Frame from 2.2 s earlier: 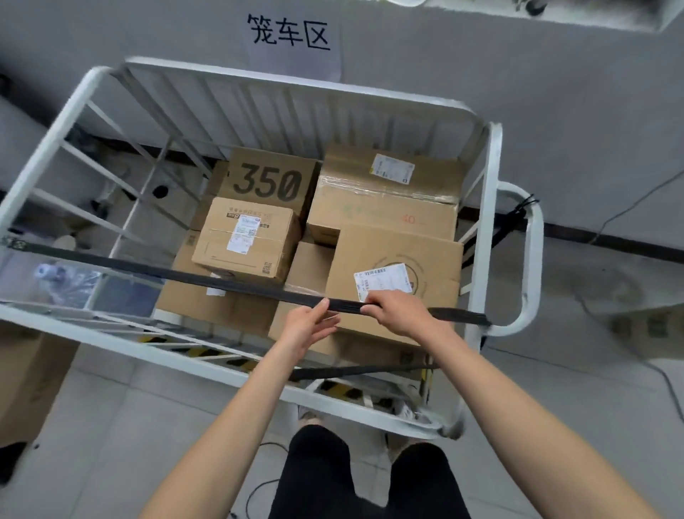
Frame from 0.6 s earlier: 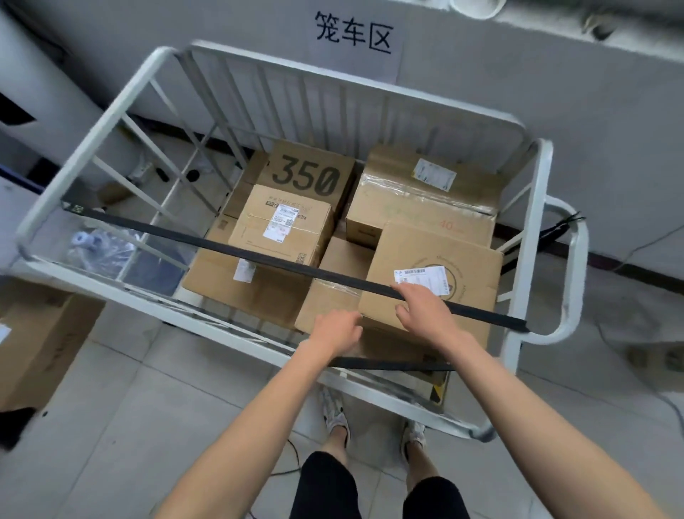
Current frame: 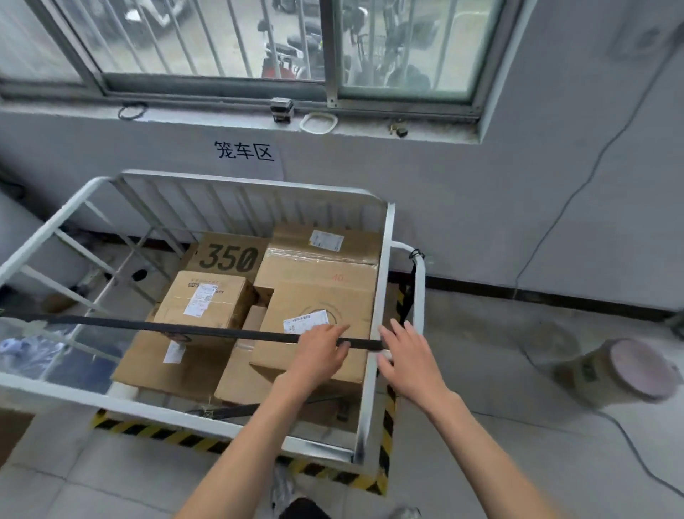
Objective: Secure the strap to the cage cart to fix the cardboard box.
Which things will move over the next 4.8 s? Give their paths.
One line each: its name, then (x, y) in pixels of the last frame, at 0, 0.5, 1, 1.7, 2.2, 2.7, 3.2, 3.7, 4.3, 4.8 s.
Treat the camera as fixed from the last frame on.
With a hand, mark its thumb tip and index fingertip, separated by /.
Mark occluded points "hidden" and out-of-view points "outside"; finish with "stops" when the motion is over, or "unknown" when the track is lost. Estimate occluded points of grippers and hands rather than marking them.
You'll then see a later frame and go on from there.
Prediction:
black elastic strap with hooks: (409, 287) (409, 287) (411, 282) (414, 275) (428, 267) (524, 254) (550, 247) (491, 118) (350, 117) (317, 247)
left hand: (349, 340)/(348, 322) (428, 293)/(422, 278) (445, 223)/(434, 217) (451, 258)/(426, 263) (481, 269)/(457, 277) (520, 208)/(501, 201) (542, 166)/(516, 150) outside (340, 5)/outside (305, 202)/(312, 189)
right hand: (379, 353)/(379, 323) (464, 303)/(459, 277) (461, 237)/(450, 219) (433, 254)/(411, 248) (432, 236)/(436, 237) (522, 205)/(517, 208) (554, 157)/(537, 151) outside (349, 5)/outside (317, 194)/(308, 182)

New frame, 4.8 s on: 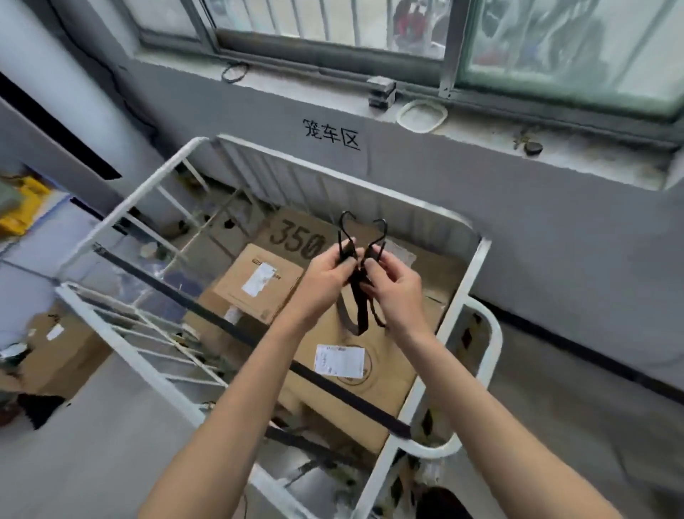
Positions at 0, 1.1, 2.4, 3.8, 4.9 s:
black elastic strap with hooks: (361, 305) (290, 324) (319, 319) (97, 259) (105, 194)
left hand: (352, 262)/(366, 246) (291, 277)/(302, 275) (362, 284)/(369, 282) outside (31, 117)/(27, 112)
right hand: (367, 259)/(357, 246) (335, 331)/(329, 326) (426, 332)/(424, 328) (116, 255)/(114, 252) (115, 194)/(116, 193)

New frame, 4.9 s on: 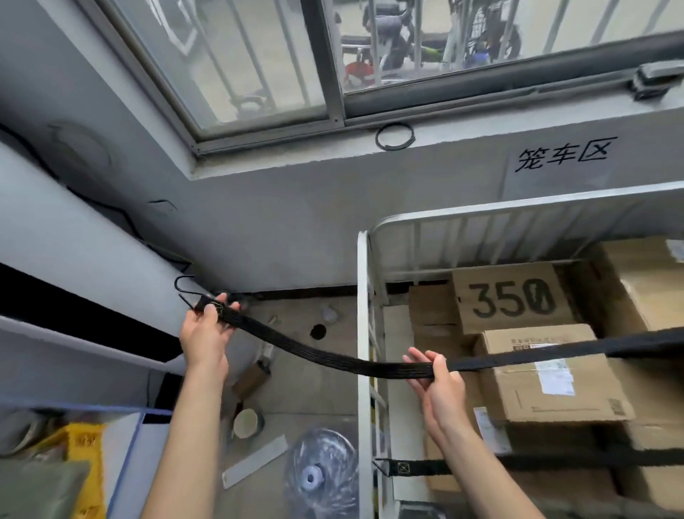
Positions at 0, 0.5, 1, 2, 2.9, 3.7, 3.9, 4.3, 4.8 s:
black elastic strap with hooks: (486, 362) (435, 367) (481, 351) (473, 318) (484, 294) (471, 310) (475, 307) (487, 319) (479, 309)
left hand: (209, 309)/(211, 302) (247, 299)/(250, 294) (319, 315)/(319, 313) (410, 308)/(414, 309) (436, 278)/(439, 277) (440, 247)/(440, 244) (445, 242)/(442, 239) (458, 250)/(461, 249) (446, 247)/(453, 252)
right hand: (436, 357)/(422, 355) (387, 371)/(378, 369) (403, 359)/(390, 354) (418, 317)/(414, 319) (436, 283)/(476, 292) (439, 253)/(436, 248) (442, 249)/(440, 244) (454, 257)/(455, 250) (442, 256)/(442, 252)

